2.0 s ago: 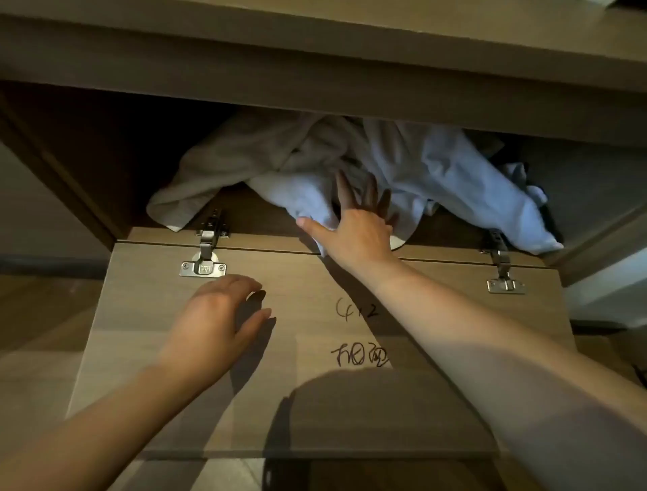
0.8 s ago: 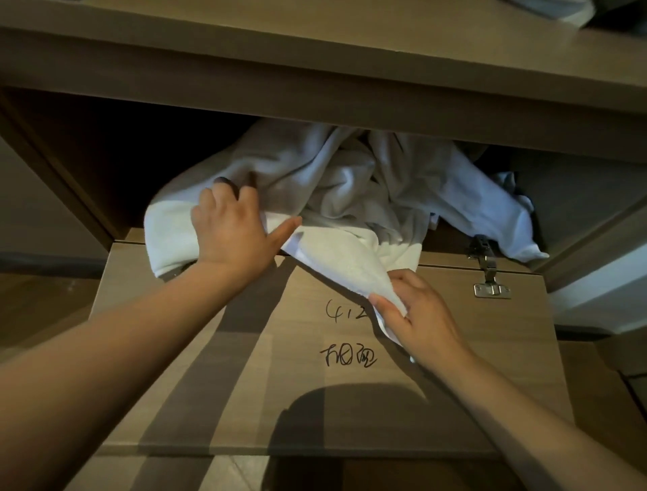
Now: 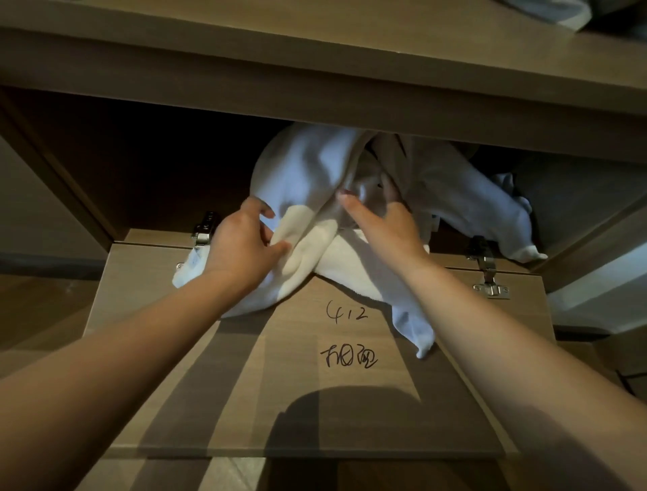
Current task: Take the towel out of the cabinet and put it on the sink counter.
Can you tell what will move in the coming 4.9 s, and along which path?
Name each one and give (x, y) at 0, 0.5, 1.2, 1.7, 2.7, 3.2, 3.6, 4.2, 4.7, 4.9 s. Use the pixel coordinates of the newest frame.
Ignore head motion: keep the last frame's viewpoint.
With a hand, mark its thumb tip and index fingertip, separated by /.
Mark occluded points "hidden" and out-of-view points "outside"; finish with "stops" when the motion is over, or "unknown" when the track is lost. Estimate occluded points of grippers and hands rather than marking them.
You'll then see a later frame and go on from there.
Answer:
white towel: (339, 213) (329, 223) (337, 257) (328, 261) (322, 267) (316, 274) (312, 269) (309, 271) (300, 275) (296, 280)
left hand: (287, 242)/(272, 215) (299, 259)/(280, 248) (317, 252)/(255, 221) (298, 232)/(245, 221) (291, 258)/(232, 225) (279, 279)/(229, 233) (273, 283)/(224, 241) (275, 292)/(233, 245) (274, 293)/(231, 243) (260, 307)/(218, 247)
right hand: (340, 192)/(375, 186) (339, 200)/(353, 189) (385, 174)/(435, 166) (348, 219)/(359, 209) (324, 223)/(355, 234) (319, 235)/(347, 196) (303, 218)/(334, 142) (291, 232)/(326, 187) (286, 236)/(306, 213) (276, 241)/(281, 207)

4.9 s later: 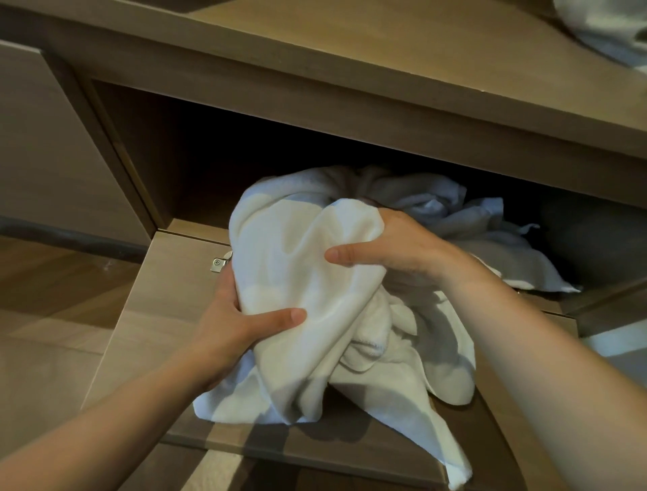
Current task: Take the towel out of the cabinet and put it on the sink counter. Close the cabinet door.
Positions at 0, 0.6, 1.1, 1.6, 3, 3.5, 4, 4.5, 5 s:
white towel: (334, 294) (311, 333) (368, 193) hidden hidden hidden hidden hidden hidden
left hand: (298, 317)/(258, 249) (267, 367)/(231, 233) unknown
right hand: (322, 254)/(326, 219) (338, 282)/(326, 221) unknown

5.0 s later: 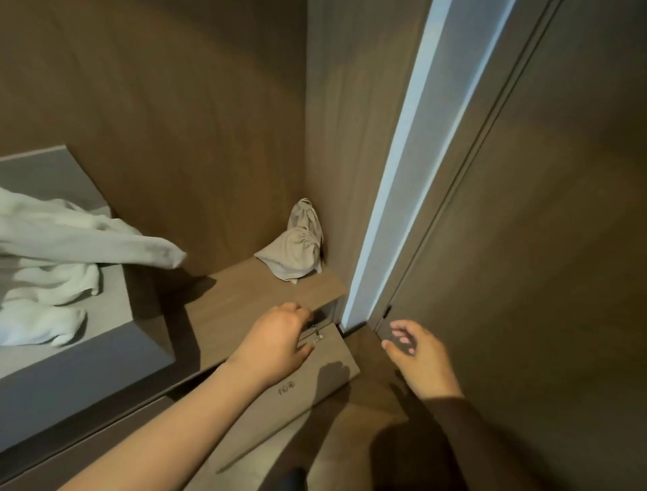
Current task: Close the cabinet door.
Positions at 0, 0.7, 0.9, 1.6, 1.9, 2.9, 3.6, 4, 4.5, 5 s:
left hand: (318, 339)/(316, 313) (321, 337)/(320, 319) (324, 340)/(322, 323) (326, 374)/(323, 363) (325, 376)/(323, 369) (336, 397)/(330, 376) (335, 396)/(335, 380) (334, 394)/(335, 373) (335, 391)/(335, 372) (331, 365)/(332, 353)
right hand: (384, 346)/(387, 329) (384, 338)/(387, 325) (379, 340)/(380, 326) (358, 367)/(359, 356) (357, 368)/(357, 356) (354, 372)/(357, 366) (359, 381)/(362, 361) (357, 376)/(354, 363) (357, 374)/(355, 363) (351, 348)/(348, 341)

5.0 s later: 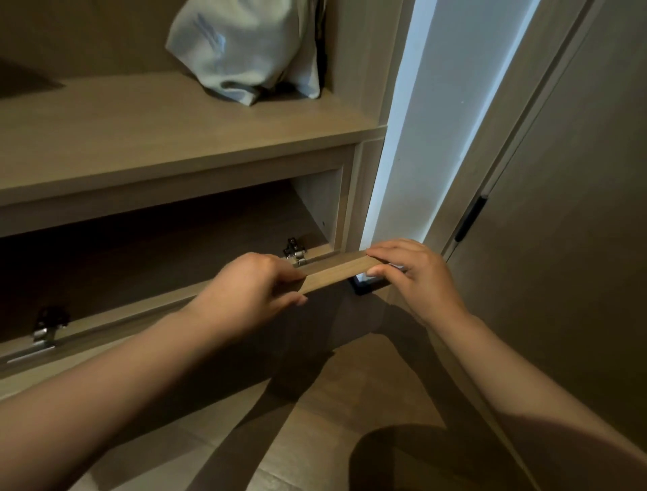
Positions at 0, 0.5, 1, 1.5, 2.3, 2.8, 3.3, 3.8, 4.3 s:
wooden drop-down cabinet door: (177, 349) (183, 299) (185, 274) (176, 267) (169, 270) (89, 302) stops
left hand: (305, 296)/(314, 269) (288, 240)/(266, 129) (278, 195)/(241, 123) (275, 196)/(241, 121) (269, 180)/(245, 139) (263, 168)/(248, 133) outside/(187, 10) unknown
right hand: (370, 266)/(364, 251) (347, 218)/(349, 209) (334, 189)/(363, 124) (324, 169)/(334, 116) (320, 163)/(337, 127) (333, 176)/(337, 141) outside unknown

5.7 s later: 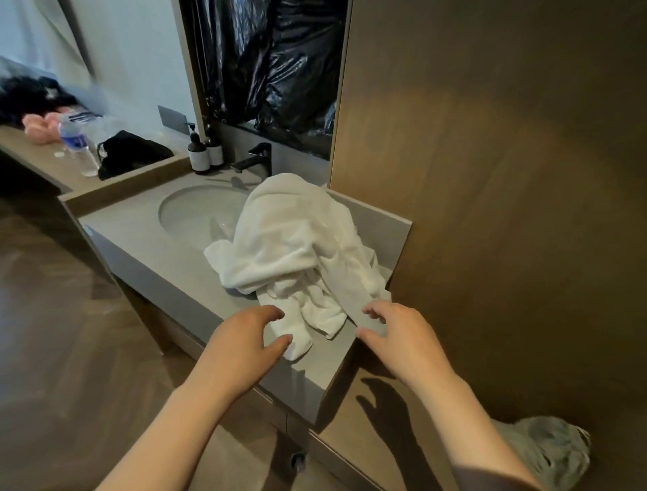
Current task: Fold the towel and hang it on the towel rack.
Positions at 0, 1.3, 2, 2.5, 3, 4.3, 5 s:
white towel: (298, 253) (298, 253) (298, 253) (284, 256) (286, 253) (255, 115) (254, 206)
left hand: (292, 329)/(287, 302) (294, 207)/(302, 194) (269, 233)/(264, 231) (286, 213)/(278, 218) (288, 203)/(281, 193) (293, 49)/(299, 59) (297, 194)/(301, 190)
right hand: (355, 324)/(360, 300) (332, 229)/(351, 230) (305, 210)/(343, 211) (298, 254)/(290, 257) (326, 218)/(320, 229) (350, 46)/(347, 60) (355, 216)/(351, 215)

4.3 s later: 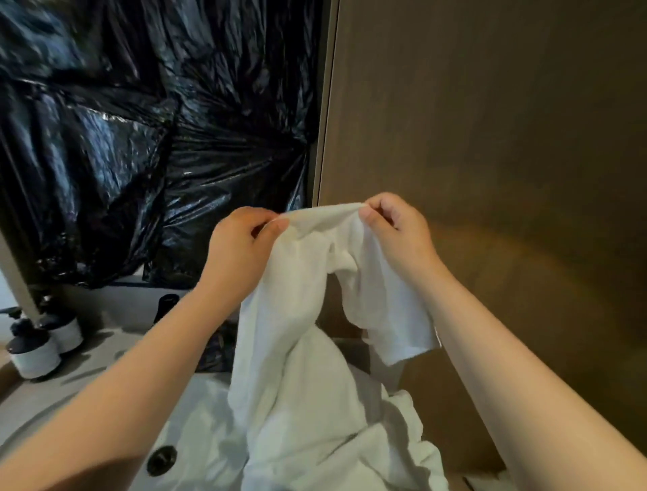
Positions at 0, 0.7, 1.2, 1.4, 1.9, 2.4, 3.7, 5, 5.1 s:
white towel: (313, 354) (330, 486) (330, 486) (329, 490) (352, 457) (352, 460) (391, 458) (487, 335) (498, 306)
left hand: (280, 217)/(286, 225) (314, 387)/(311, 376) (307, 476)/(297, 451) (303, 453)/(296, 464) (299, 321)/(294, 333) (326, 360)/(321, 362) (405, 389)/(398, 372) (464, 192)/(459, 201) (477, 179)/(472, 184)
right hand: (361, 208)/(358, 221) (397, 382)/(395, 384) (374, 436)/(370, 406) (368, 429)/(365, 411) (403, 319)/(414, 347) (412, 371)/(408, 368) (452, 402)/(447, 404) (477, 224)/(469, 232) (508, 188)/(501, 206)

